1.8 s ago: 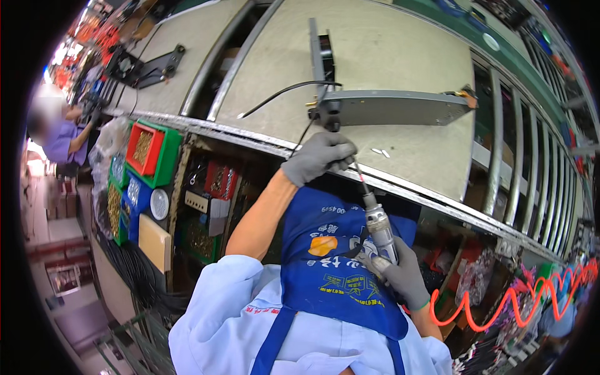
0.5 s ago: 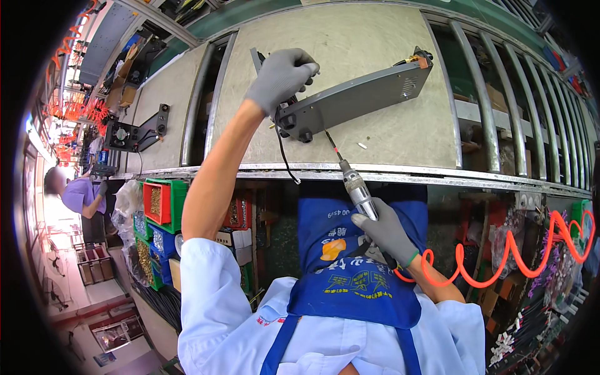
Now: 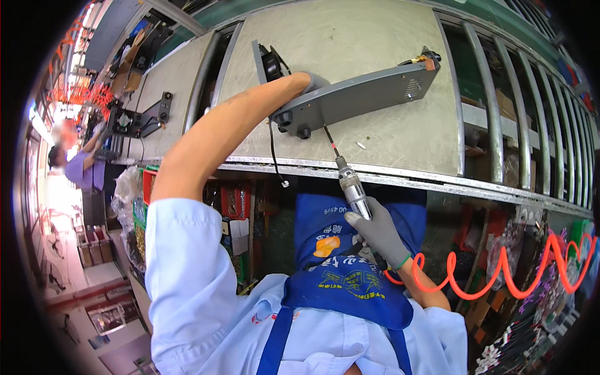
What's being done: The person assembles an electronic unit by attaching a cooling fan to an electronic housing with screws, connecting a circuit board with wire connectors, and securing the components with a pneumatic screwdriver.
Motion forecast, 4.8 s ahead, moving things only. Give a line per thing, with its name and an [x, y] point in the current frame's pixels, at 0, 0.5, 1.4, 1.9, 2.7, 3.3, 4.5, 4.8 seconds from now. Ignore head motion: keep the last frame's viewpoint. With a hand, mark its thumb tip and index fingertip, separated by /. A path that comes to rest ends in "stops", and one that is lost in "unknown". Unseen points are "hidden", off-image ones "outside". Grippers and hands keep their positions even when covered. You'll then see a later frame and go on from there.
silver pneumatic screwdriver: [353, 191] [353, 192] [386, 207] [413, 208] [397, 225] [417, 193] [401, 212] [402, 213]
gray metal housing with cooling fan: [349, 98] [346, 101] [353, 97] [353, 97] [353, 97] [353, 97] [345, 122] [342, 123]
small silver standoff: [361, 146] [361, 146] [361, 146] [361, 146] [361, 146] [379, 133] hidden hidden
left hand: [326, 100]/[324, 104] [320, 103]/[316, 106] [365, 74]/[359, 68] [372, 129]/[372, 125] [361, 151]/[361, 162] [371, 136]/[372, 128] [386, 113]/[384, 115] [365, 110]/[359, 104]
right hand: [348, 217]/[354, 209] [349, 216]/[353, 213] [378, 234]/[382, 223] [404, 232]/[407, 227] [395, 254]/[399, 237] [407, 218]/[411, 213] [392, 238]/[396, 227] [392, 239]/[396, 225]

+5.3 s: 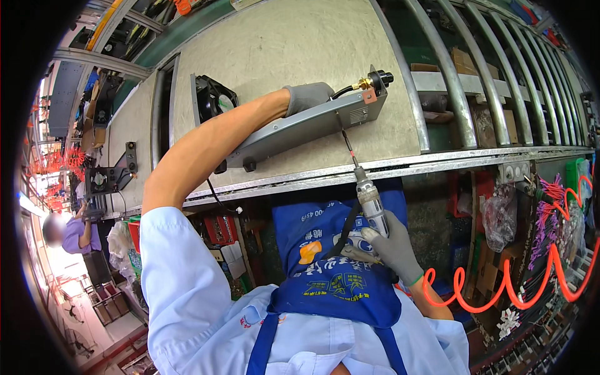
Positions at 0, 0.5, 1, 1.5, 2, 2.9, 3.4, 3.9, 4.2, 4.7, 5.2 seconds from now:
gray metal housing with cooling fan: [291, 130] [292, 130] [295, 129] [294, 131] [295, 131] [295, 118] [271, 147] [276, 139] [259, 140] [259, 151] [271, 134]
left hand: [333, 111]/[331, 112] [332, 112]/[334, 114] [339, 114]/[338, 115] [339, 112]/[331, 114] [340, 110]/[333, 112] [268, 133]/[257, 122] [282, 172]/[275, 167] [295, 166]/[286, 164] [284, 177]/[276, 162] [244, 230]/[236, 226] [204, 304]/[200, 304]
right hand: [366, 232]/[369, 219] [366, 235]/[368, 223] [367, 233]/[367, 225] [367, 232]/[369, 221] [363, 228]/[365, 220] [501, 189]/[507, 183] [508, 178]/[515, 171] [403, 121]/[406, 103] [337, 102]/[333, 83] [369, 96]/[363, 83] [373, 86]/[370, 82]

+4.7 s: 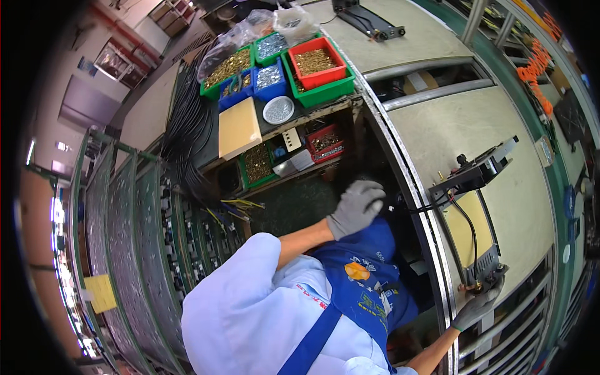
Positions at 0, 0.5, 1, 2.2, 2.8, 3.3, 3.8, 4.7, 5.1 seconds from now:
black power cable with colored wire ends: hidden hidden hidden hidden [290, 178] [492, 126] [470, 144] [485, 152] [488, 153]
left hand: [380, 205]/[382, 195] [247, 150]/[245, 145] [174, 142]/[171, 141] [181, 102]/[179, 110] [271, 137]/[296, 148] [215, 11]/[222, 10] [375, 26]/[379, 27] [429, 168]/[435, 164] [443, 142]/[450, 141]
right hand: [497, 287]/[501, 276] [497, 281]/[495, 273] [509, 290]/[509, 284] [473, 275]/[481, 267] [302, 235]/[306, 221] [551, 321]/[537, 329] [525, 246]/[517, 245] [461, 233]/[473, 226] [463, 228]/[473, 221]

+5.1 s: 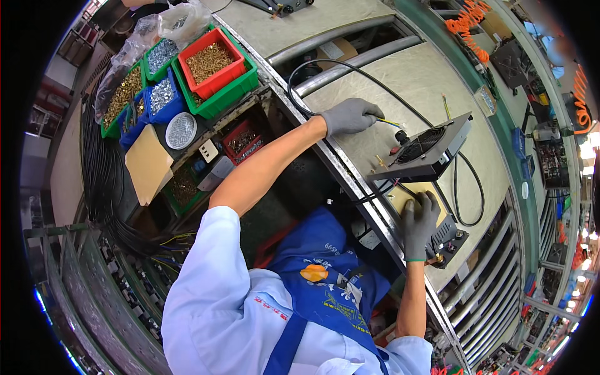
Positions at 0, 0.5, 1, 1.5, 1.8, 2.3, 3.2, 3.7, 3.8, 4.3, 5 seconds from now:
gray metal housing with cooling fan: [416, 199] [414, 198] [414, 199] [414, 200] [417, 204] [426, 210] [411, 195] stops
black power cable with colored wire ends: [427, 122] [424, 120] [424, 121] [424, 122] [427, 122] [437, 135] [462, 162] [464, 162] [466, 162] [465, 167] [465, 150]
left hand: [373, 120]/[380, 115] [383, 126]/[389, 126] [383, 131]/[392, 131] [392, 131]/[388, 129] [400, 134]/[396, 131] [415, 142]/[403, 144] [387, 149]/[389, 144] [387, 146]/[389, 140] [386, 144]/[387, 137] [392, 150]/[390, 146] [375, 154]/[404, 125]
right hand: [412, 203]/[421, 194] [412, 202]/[421, 194] [412, 203]/[421, 195] [412, 203]/[421, 195] [415, 204]/[422, 197] [415, 207]/[422, 201] [413, 180]/[423, 174] [424, 179]/[425, 182] [430, 189]/[428, 191] [439, 206]/[436, 206] [440, 213]/[439, 212]

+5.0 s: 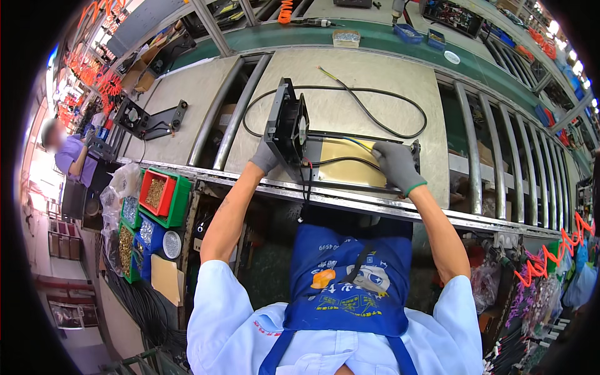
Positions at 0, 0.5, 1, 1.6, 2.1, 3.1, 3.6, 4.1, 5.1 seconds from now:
left hand: [299, 159]/[295, 122] [299, 157]/[290, 125] [292, 144]/[290, 131] [296, 141]/[297, 127] [297, 143]/[299, 132] [286, 136]/[291, 129] [280, 134]/[286, 128] [293, 141]/[292, 134] [296, 141]/[296, 135]
right hand: [375, 149]/[377, 149] [364, 152]/[367, 141] [352, 163]/[346, 150] [316, 151]/[317, 148] [315, 151]/[309, 146] [311, 152]/[306, 147] [351, 144]/[349, 140] [319, 159]/[321, 157] [316, 157]/[313, 153]

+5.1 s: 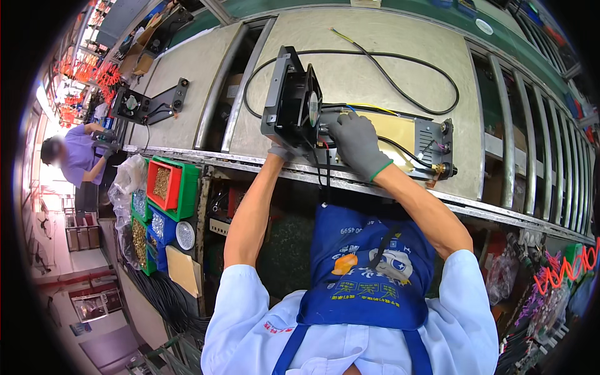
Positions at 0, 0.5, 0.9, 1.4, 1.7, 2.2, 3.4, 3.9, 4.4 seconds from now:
black power cable with colored wire ends: [365, 53] [370, 53] [371, 55] [350, 54] [318, 57] [363, 56] [388, 57] stops
left hand: [314, 115]/[314, 108] [317, 113]/[318, 106] [324, 109]/[325, 104] [321, 103]/[320, 101] [312, 105]/[313, 101] [294, 100]/[304, 91] [261, 171]/[253, 164] [251, 167]/[244, 159] [287, 164]/[285, 155]
right hand: [338, 134]/[335, 130] [326, 134]/[324, 123] [332, 131]/[329, 119] [344, 119]/[343, 115] [340, 129]/[335, 121] [337, 140]/[340, 132] [504, 232]/[510, 226] [558, 289]/[556, 290] [535, 292]/[535, 297]

